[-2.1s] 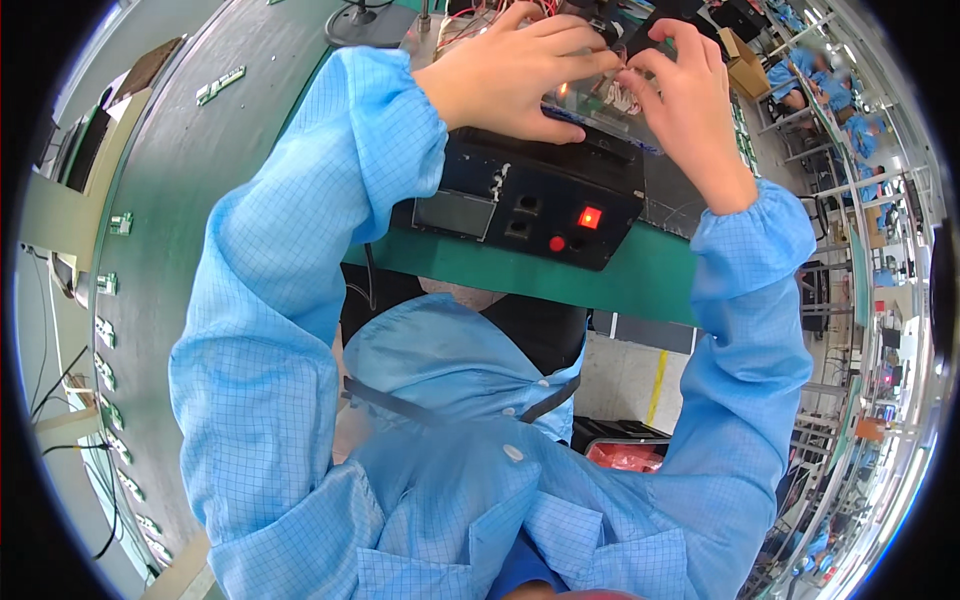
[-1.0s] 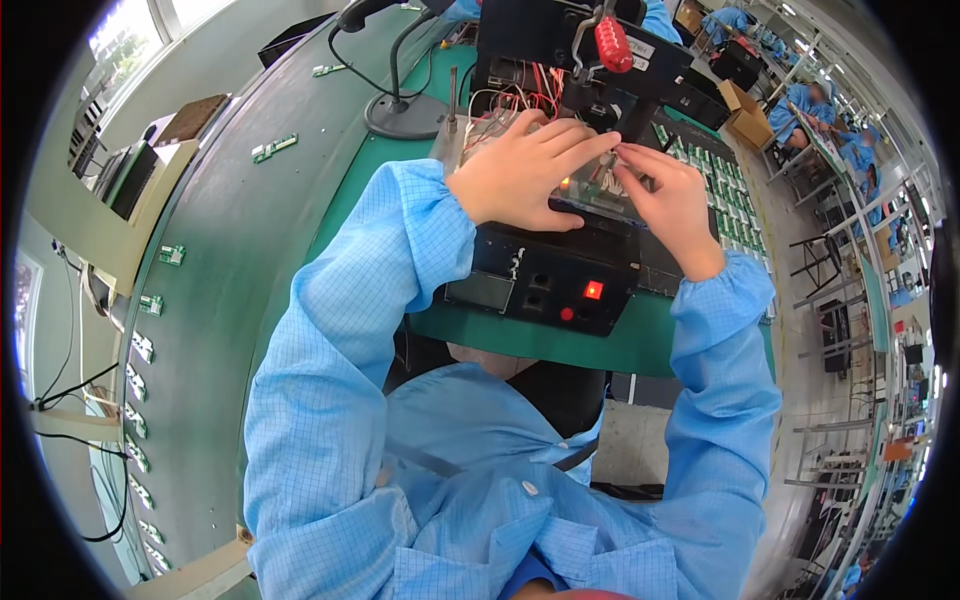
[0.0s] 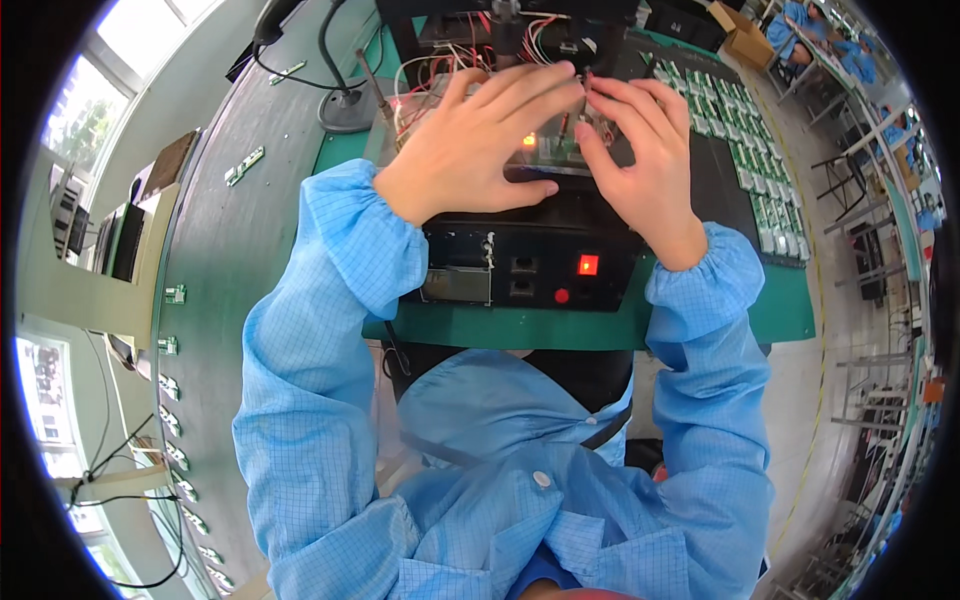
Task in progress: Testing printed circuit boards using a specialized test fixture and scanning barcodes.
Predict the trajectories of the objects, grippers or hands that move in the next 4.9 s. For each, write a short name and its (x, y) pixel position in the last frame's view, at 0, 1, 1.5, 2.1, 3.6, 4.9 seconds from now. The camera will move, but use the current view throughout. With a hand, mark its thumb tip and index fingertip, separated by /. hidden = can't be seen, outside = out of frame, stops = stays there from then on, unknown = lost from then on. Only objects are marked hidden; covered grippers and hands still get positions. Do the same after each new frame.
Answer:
green circuit board with white connectors: (552, 150) (552, 150) (552, 150) (552, 150) (552, 150) (448, 228)
left hand: (542, 179)/(579, 98) (540, 184)/(576, 87) (538, 189)/(575, 87) (530, 181)/(560, 83) unknown
right hand: (585, 128)/(592, 101) (612, 128)/(597, 98) (615, 132)/(598, 100) (615, 136)/(598, 98) outside (689, 254)/(684, 247)

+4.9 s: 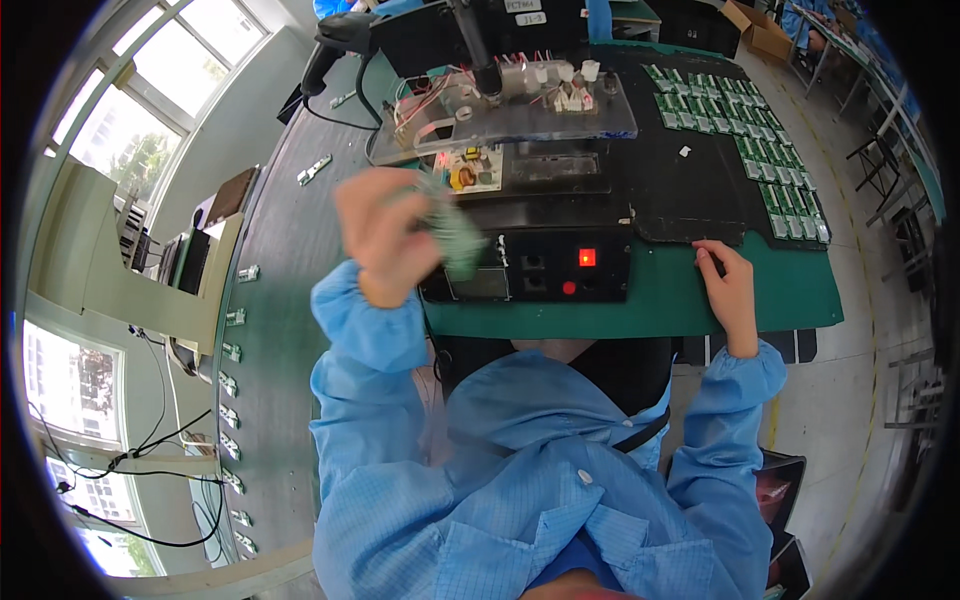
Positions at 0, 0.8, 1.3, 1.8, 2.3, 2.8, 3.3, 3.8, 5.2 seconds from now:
green circuit board with white connectors: (451, 228) (351, 100) (365, 84) (379, 68) (330, 121) (300, 267) (274, 260) stops
green circuit board with white connectors: hidden hidden hidden hidden hidden hidden hidden (688, 191) (544, 159)
left hand: (436, 197)/(422, 191) (400, 63)/(412, 64) (408, 52)/(417, 54) (402, 54)/(415, 52) (364, 110)/(371, 111) (296, 282)/(301, 261) (327, 235)/(326, 216) (344, 238)/(345, 231) (310, 599)/outside
right hand: (702, 250)/(698, 245) (607, 502)/(591, 501) (606, 495)/(568, 479) (698, 269)/(691, 261) (691, 275)/(684, 266) (674, 281)/(669, 269) (751, 178)/(736, 166) (688, 196)/(687, 175) unknown

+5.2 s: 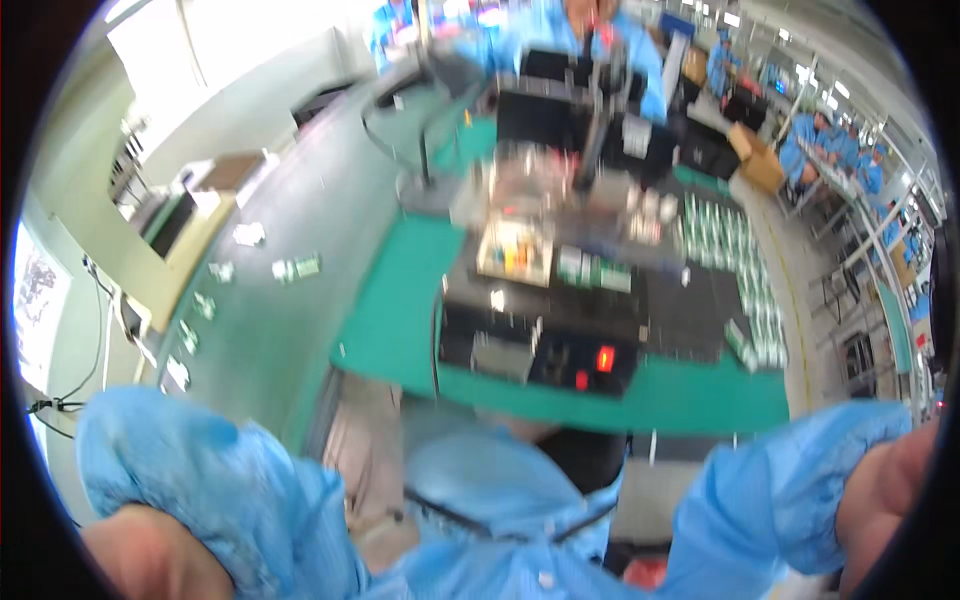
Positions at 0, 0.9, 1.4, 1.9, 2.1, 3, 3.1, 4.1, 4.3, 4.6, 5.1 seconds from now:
left hand: outside outside outside outside outside/(617, 22) (592, 252)/(614, 197) (592, 270)/(612, 217) stops

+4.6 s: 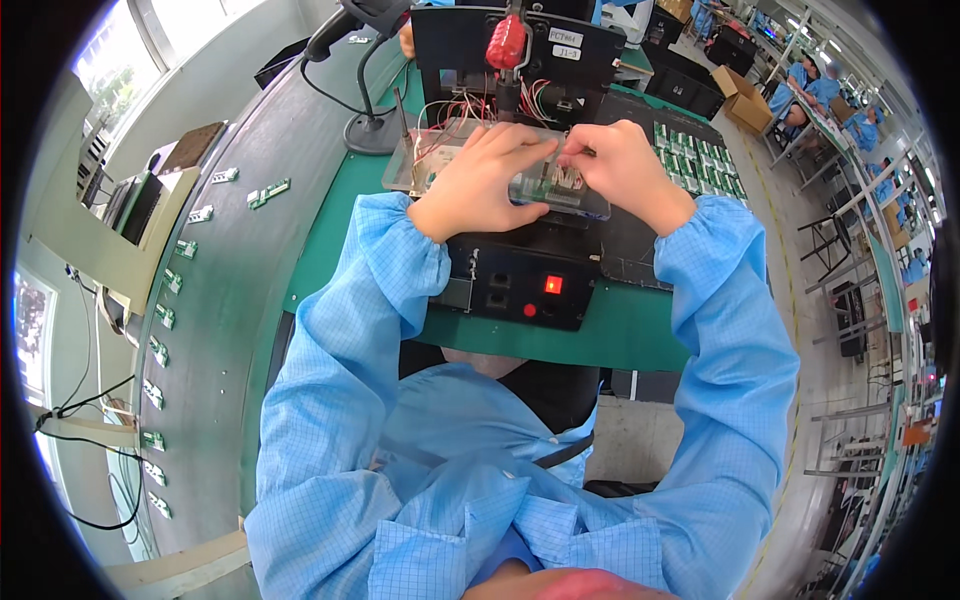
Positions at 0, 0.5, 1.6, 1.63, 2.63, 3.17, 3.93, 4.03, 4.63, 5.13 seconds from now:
left hand: (537, 207)/(558, 146) (537, 207)/(558, 144) (534, 209)/(556, 147) (534, 209)/(555, 147) (538, 206)/(554, 136) (532, 207)/(561, 125) (537, 196)/(557, 128) (538, 203)/(564, 123) (532, 199)/(563, 128) (530, 205)/(570, 148)

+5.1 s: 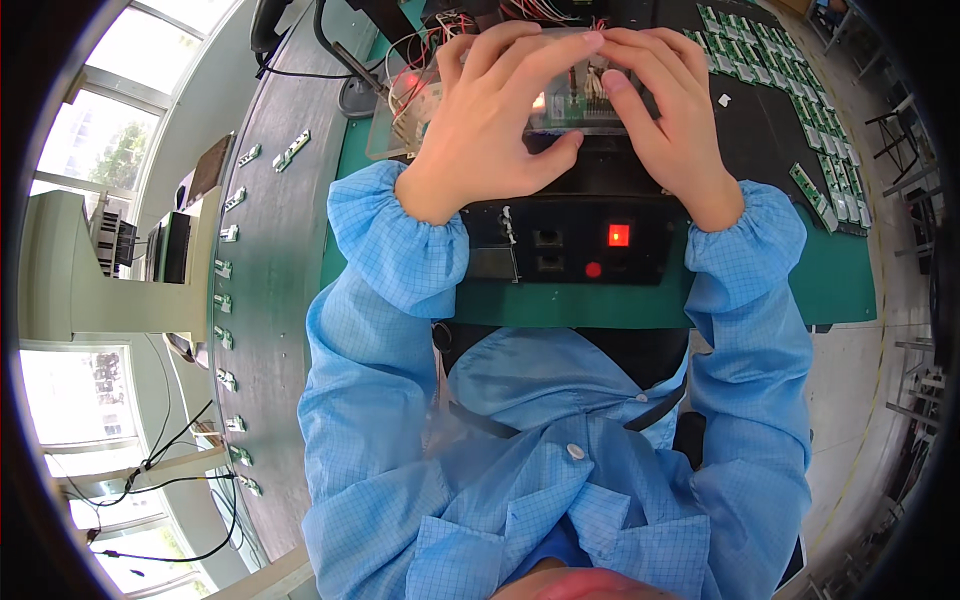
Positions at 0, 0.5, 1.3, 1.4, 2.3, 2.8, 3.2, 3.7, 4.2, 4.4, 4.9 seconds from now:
green circuit board with white connectors: (576, 111) (576, 111) (576, 111) (576, 111) (576, 111) (586, 99) (498, 262) (368, 41) (366, 12) (370, 5) outside
green circuit board with white connectors: (813, 196) (813, 196) (813, 196) (813, 196) (802, 203) (797, 206) (802, 214) (619, 188) (547, 125) (551, 124) (593, 123)
left hand: (565, 133)/(596, 48) (560, 130)/(578, 42) (561, 119)/(549, 40) (543, 77)/outside outside/(389, 13) (574, 109)/(550, 92) (499, 209)/(472, 216) (375, 32)/(385, 26) (373, 0)/outside outside outside
right hand: (611, 76)/(596, 43) (611, 75)/(591, 41) (728, 88)/(728, 79) (720, 98)/(720, 87) (786, 155)/(781, 137) (808, 235)/(791, 206) (797, 236)/(789, 217) (644, 199)/(631, 169) (553, 119)/(544, 104) (555, 124)/(545, 100) unknown

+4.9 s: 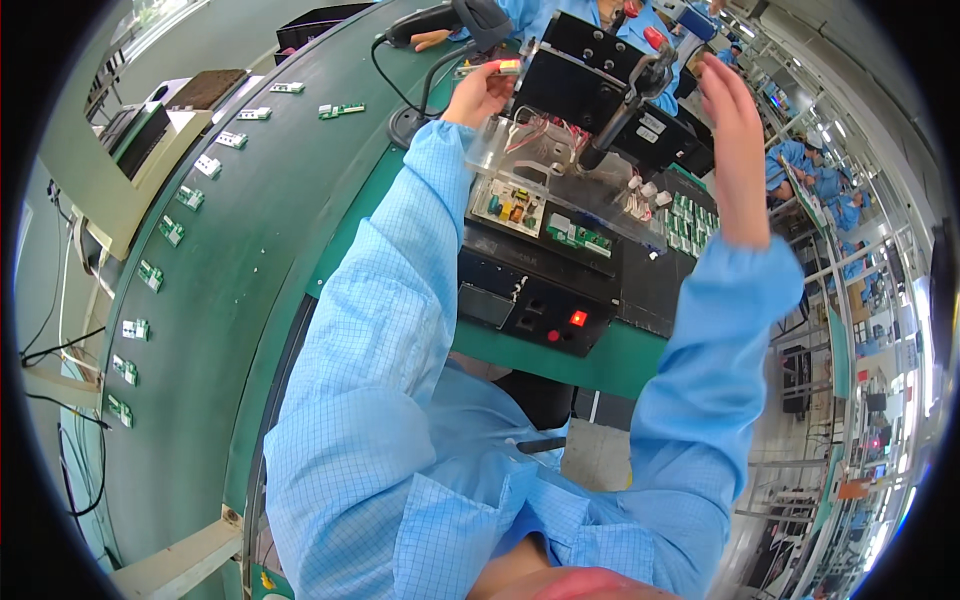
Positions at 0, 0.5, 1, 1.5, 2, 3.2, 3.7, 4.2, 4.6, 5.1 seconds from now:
green circuit board with white connectors: (489, 69) (469, 90) (257, 216) (310, 207) stops
red-handled toggle clamp lever: (655, 39) (703, 43) (634, 131) stops
clear acrylic press plate with wires: (571, 180) (559, 183) (571, 223) stops
left hand: (491, 60)/(501, 61) (472, 86)/(476, 91) (251, 210)/(248, 201) (462, 196)/(476, 187) (575, 209)/(579, 206) (567, 211)/(601, 200) (564, 203)/(600, 199) (553, 207)/(606, 198) (548, 201)/(608, 198) (555, 205)/(605, 199)
right hand: (702, 77)/(696, 61) (671, 16)/(666, 21) (633, 192)/(645, 157) (614, 228)/(619, 208) (604, 217)/(611, 217) (606, 217)/(610, 214) (608, 215)/(616, 217) (609, 216)/(615, 217) (616, 219)/(622, 211) (619, 225)/(621, 218)

